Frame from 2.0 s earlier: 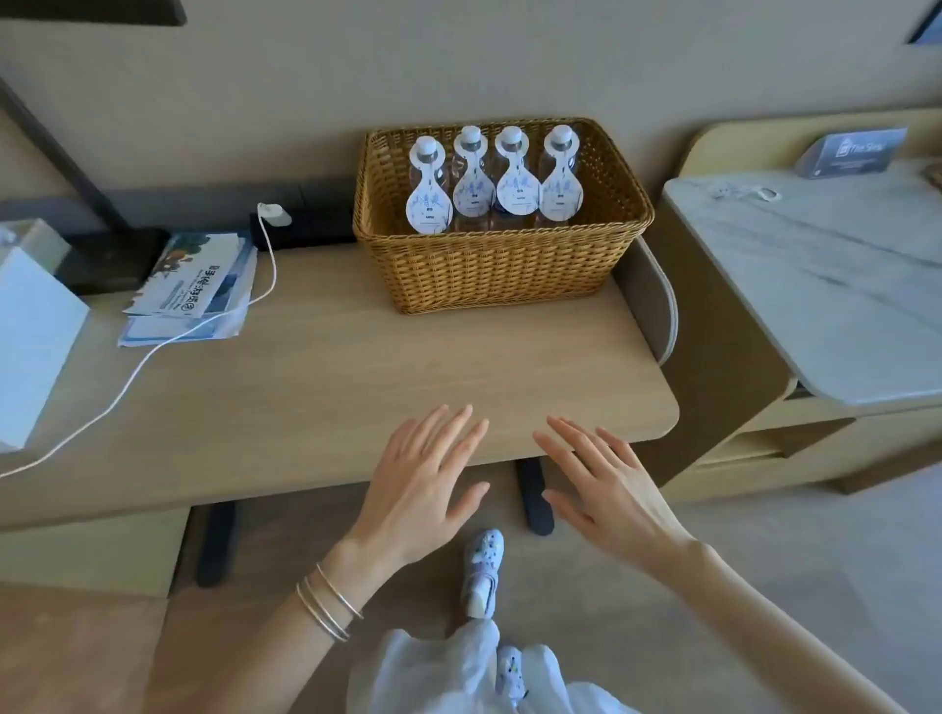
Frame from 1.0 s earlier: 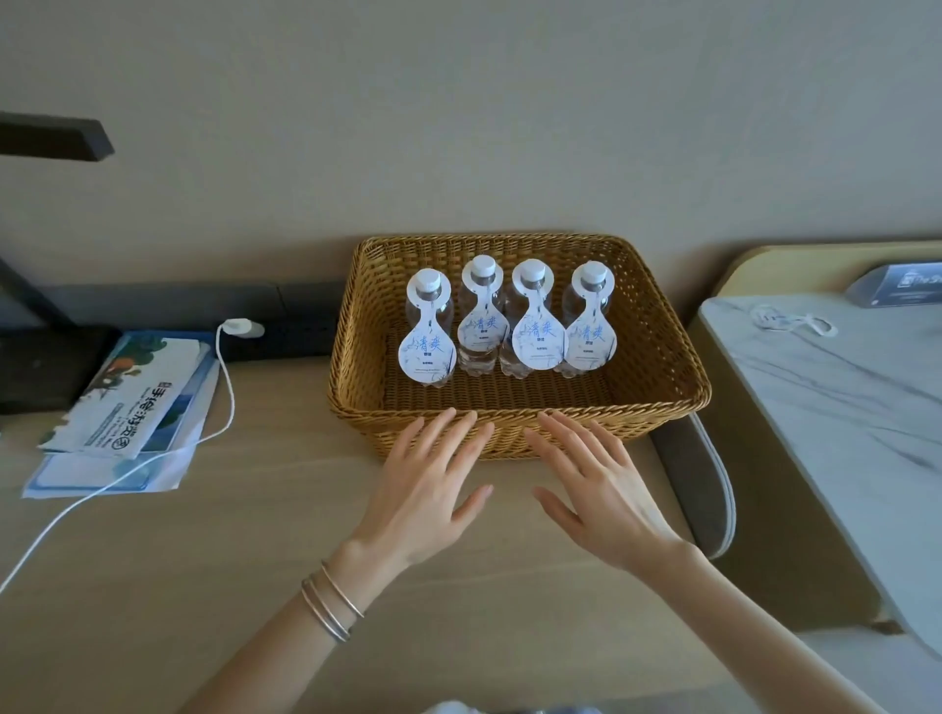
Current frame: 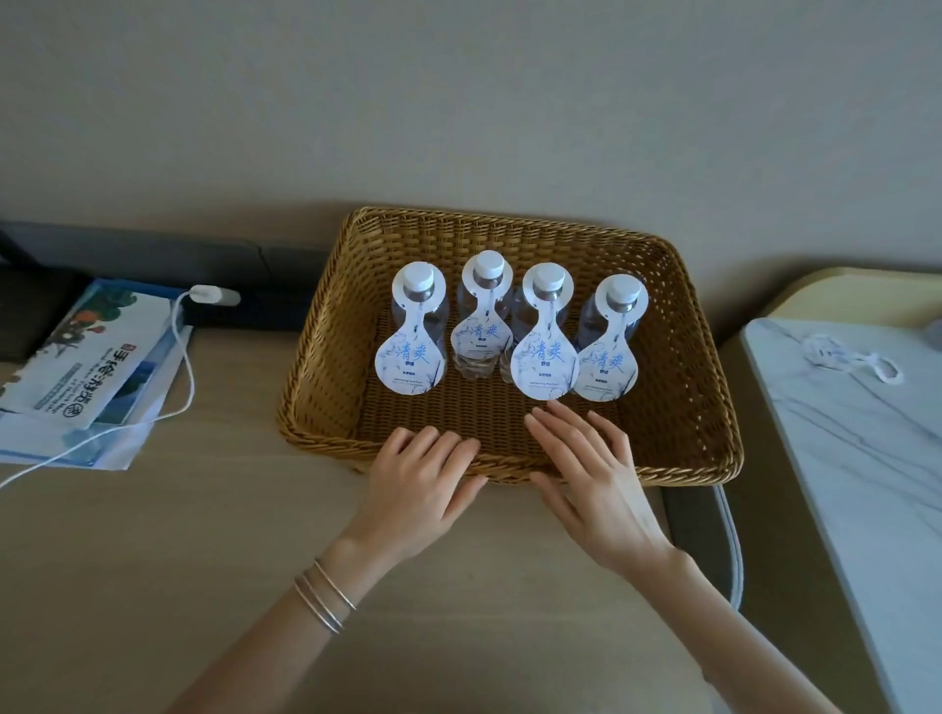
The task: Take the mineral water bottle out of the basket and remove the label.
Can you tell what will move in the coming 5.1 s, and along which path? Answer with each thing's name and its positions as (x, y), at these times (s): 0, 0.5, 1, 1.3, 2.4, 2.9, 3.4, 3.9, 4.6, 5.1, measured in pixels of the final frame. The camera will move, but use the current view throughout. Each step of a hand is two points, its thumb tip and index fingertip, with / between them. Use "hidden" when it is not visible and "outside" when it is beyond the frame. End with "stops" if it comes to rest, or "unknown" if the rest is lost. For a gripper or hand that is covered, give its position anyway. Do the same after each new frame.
clear water bottle with white cap: (609, 327) (609, 327) (608, 325) (604, 330) (709, 587) (588, 609) (566, 583) stops
white paper bottle-neck label: (608, 358) (608, 358) (595, 345) (595, 347) (707, 643) (587, 638) (577, 654) (602, 641) outside outside
left hand: (483, 466)/(471, 443) (534, 466)/(514, 454) (535, 466)/(513, 457) (536, 466)/(513, 459) (522, 470)/(509, 455) (506, 490)/(505, 443) (503, 485)/(502, 441) (504, 480)/(502, 445) (559, 554)/(576, 512) (499, 683)/(519, 642)
right hand: (533, 466)/(530, 415) (608, 363)/(646, 300) (589, 336)/(620, 292) (586, 338)/(618, 294) (708, 694)/(757, 530) (566, 643)/(609, 572) (568, 656)/(612, 520) (590, 648)/(600, 498) (569, 620)/(598, 517) outside/(586, 651)

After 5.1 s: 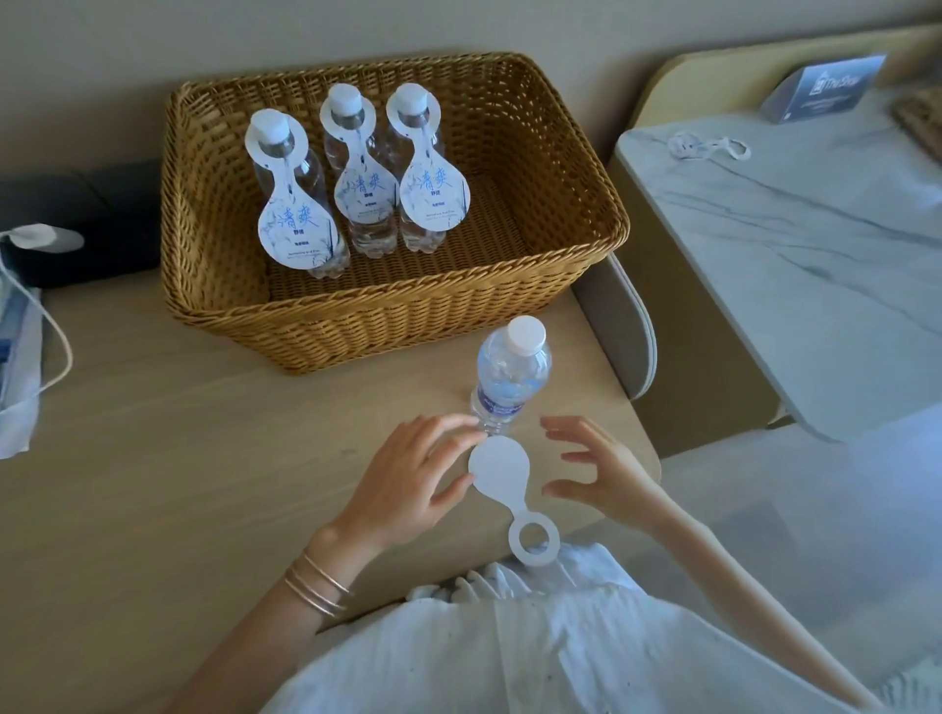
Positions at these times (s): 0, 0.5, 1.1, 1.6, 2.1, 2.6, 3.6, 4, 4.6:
clear water bottle with white cap: (417, 166) (417, 166) (417, 166) (417, 166) (417, 166) (421, 161) (432, 37) (323, 328) (394, 401)
white paper bottle-neck label: (506, 483) (502, 484) (509, 429) (525, 408) stops
white paper bottle-neck label: (431, 180) (431, 180) (431, 180) (431, 180) (431, 180) (431, 200) (368, 84) (279, 373) (429, 453)
left hand: (473, 467)/(481, 432) (476, 515)/(485, 486) (442, 345)/(446, 299) (440, 318)/(436, 276) (434, 286)/(413, 274) (432, 286)/(416, 270) (309, 327)/(316, 296) (231, 357)/(236, 303) (240, 356)/(251, 303)
right hand: (538, 490)/(541, 422) (539, 535)/(538, 527) (546, 337)/(565, 330) (559, 287)/(559, 254) (476, 198)/(479, 145) (427, 188)/(422, 141) (382, 21)/outside (251, 368)/(332, 264) (390, 434)/(395, 369)

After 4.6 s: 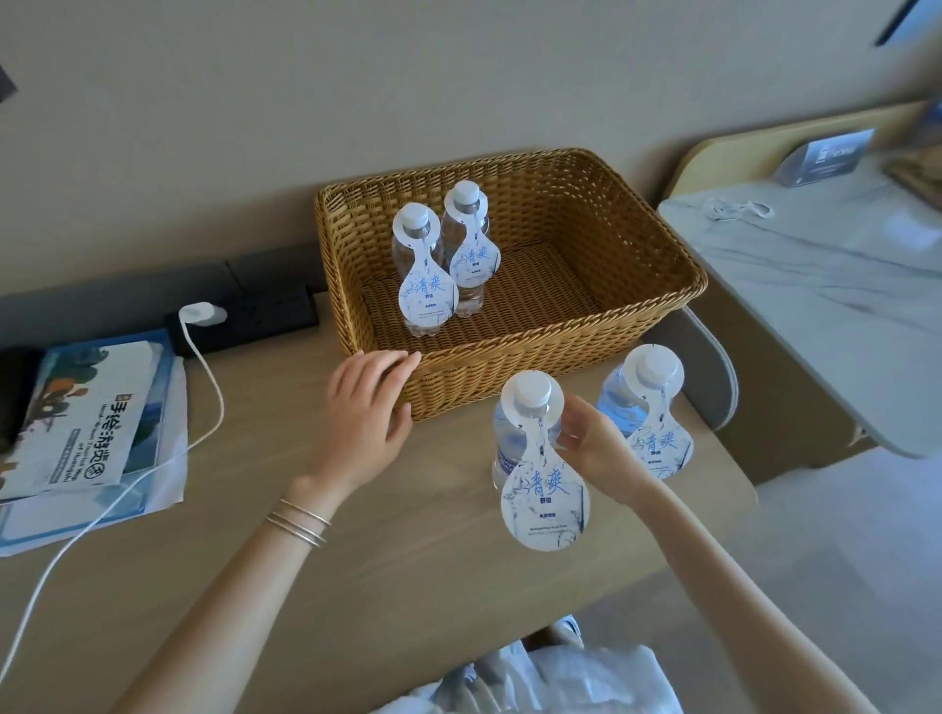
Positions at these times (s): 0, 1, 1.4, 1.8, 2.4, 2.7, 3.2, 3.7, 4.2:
clear water bottle with white cap: (467, 247) (467, 247) (467, 247) (465, 240) (467, 235) (465, 238) (482, 186) (432, 285) (417, 505)
clear water bottle with white cap: (419, 266) (419, 266) (419, 266) (420, 265) (417, 268) (417, 267) (413, 215) (324, 347) (335, 514)
white paper bottle-neck label: (543, 486) (576, 461) stops
white paper bottle-neck label: (474, 252) (474, 252) (474, 252) (480, 249) (477, 245) (477, 248) (496, 204) (467, 316) (431, 545)
white paper bottle-neck label: (427, 286) (427, 286) (427, 286) (426, 285) (424, 285) (423, 284) (420, 238) (271, 434) (327, 594)
left hand: (403, 399)/(413, 354) (430, 297)/(418, 260) (424, 242)/(401, 198) (424, 228)/(404, 206) (426, 223)/(410, 203) (428, 225)/(414, 203) (424, 154)/(403, 128) (310, 259)/(292, 216) (329, 510)/(316, 468)
right hand: (533, 462)/(533, 404) (565, 250)/(551, 193) (486, 225)/(476, 167) (459, 214)/(447, 184) (466, 209)/(456, 186) (460, 214)/(453, 194) (481, 147)/(474, 124) (425, 196)/(423, 140) (397, 494)/(404, 458)

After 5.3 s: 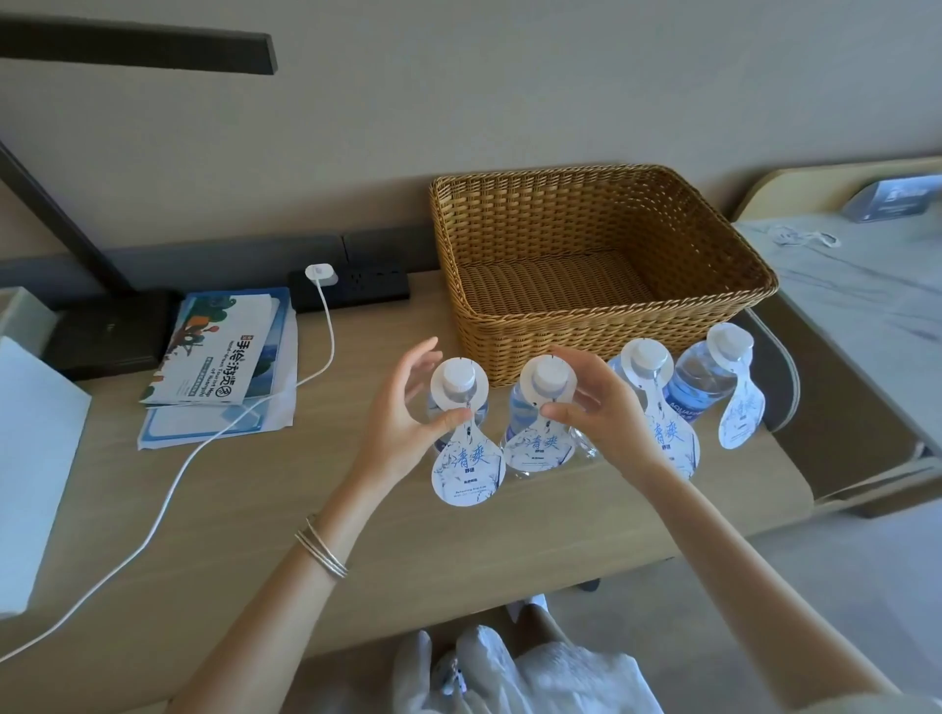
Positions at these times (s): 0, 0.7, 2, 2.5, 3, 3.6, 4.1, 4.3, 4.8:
white paper bottle-neck label: (540, 437) (534, 438) (534, 438) (534, 438) (534, 438) (534, 438) (551, 443) (549, 432) (491, 443)
white paper bottle-neck label: (467, 456) (468, 461) (318, 491) (331, 537) (329, 515) stops
left hand: (475, 411)/(440, 342) (455, 482)/(448, 478) (302, 500)/(297, 497) (307, 548)/(290, 538) (341, 562)/(347, 532) (503, 464)/(499, 431) (546, 449)/(528, 442) (537, 439)/(540, 444) (469, 443)/(473, 439)
right hand: (536, 412)/(549, 355) (573, 422)/(566, 387) (456, 427)/(446, 388) (451, 423)/(439, 393) (462, 433)/(438, 396) (606, 394)/(591, 358) (638, 412)/(625, 380) (639, 408)/(627, 379) (620, 390)/(601, 362)

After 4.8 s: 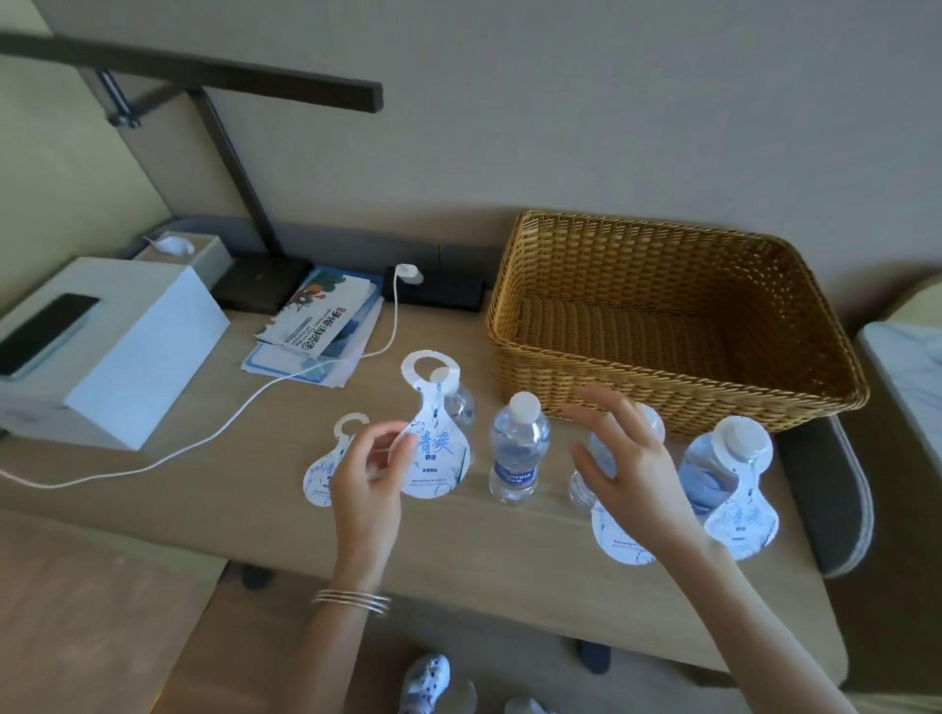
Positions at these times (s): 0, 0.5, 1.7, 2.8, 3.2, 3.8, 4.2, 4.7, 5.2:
white paper bottle-neck label: (621, 527) (621, 527) (621, 527) (638, 489) (567, 441) (334, 434) (338, 465) (343, 473) (339, 473)
white paper bottle-neck label: (431, 443) (331, 458) (336, 455) (336, 455) (336, 455) (336, 455) (336, 455) hidden hidden
left hand: (415, 437)/(414, 432) (321, 450)/(320, 448) (426, 390)/(437, 385) (622, 493)/(621, 487) (550, 449)/(554, 442) (324, 439)/(323, 432) (316, 465)/(321, 458) (335, 490)/(324, 468) (541, 447)/(558, 415)
right hand: (573, 441)/(564, 410) (434, 407)/(430, 378) (550, 441)/(541, 417) (707, 487)/(710, 440) (672, 455)/(674, 416) (434, 412)/(432, 374) (414, 404)/(420, 379) (430, 406)/(429, 377) (676, 440)/(695, 403)

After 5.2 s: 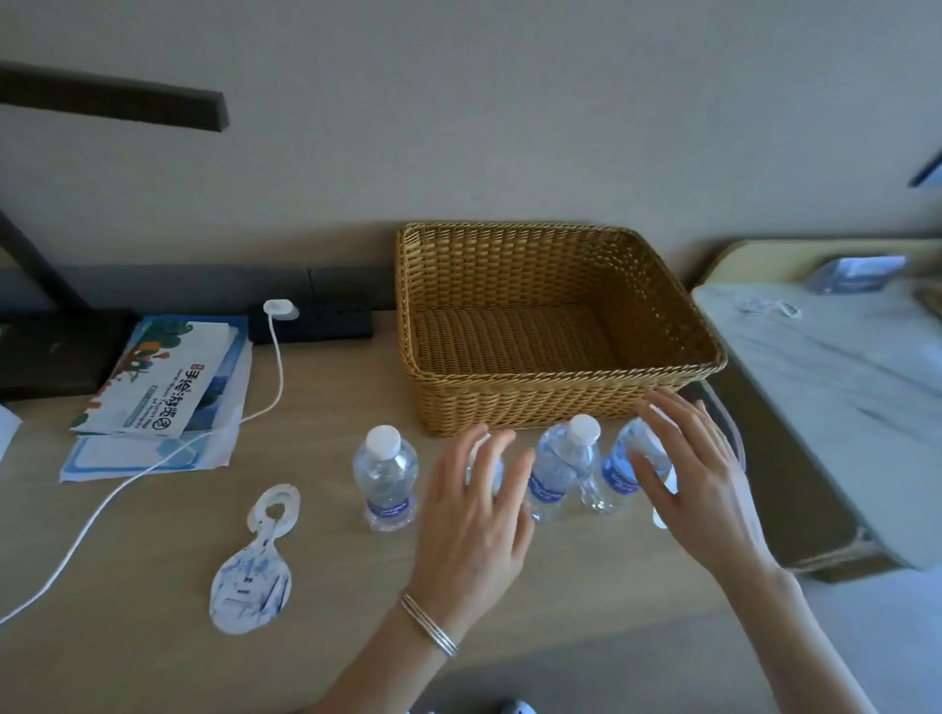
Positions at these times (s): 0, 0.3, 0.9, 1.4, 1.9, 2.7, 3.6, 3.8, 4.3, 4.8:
clear water bottle with white cap: (483, 465) (483, 465) (483, 465) (483, 465) (483, 465) (483, 465) (483, 465) (483, 465) (466, 493) (466, 491)
clear water bottle with white cap: (386, 477) (386, 477) (386, 477) (386, 477) (386, 477) (386, 477) (386, 477) (386, 477) (385, 502) (391, 510)
white paper bottle-neck label: (664, 504) (664, 504) (678, 485) (723, 452) (481, 468) (263, 571) (221, 582) stops
left hand: (516, 492)/(524, 453) (645, 531)/(629, 487) (672, 494)/(666, 489) (685, 452)/(701, 447) (448, 475)/(454, 461) (234, 571)/(243, 561) (379, 468)/(368, 430) (391, 455)/(396, 422) (392, 481)/(397, 441) (394, 516)/(386, 457)
right hand: (633, 446)/(636, 406) (700, 454)/(685, 419) (717, 461)/(694, 424) (756, 474)/(743, 431) (614, 455)/(596, 409) (389, 499)/(381, 457) (470, 473)/(472, 440) (475, 464)/(473, 436) (472, 470)/(470, 429) (466, 491)/(484, 431)

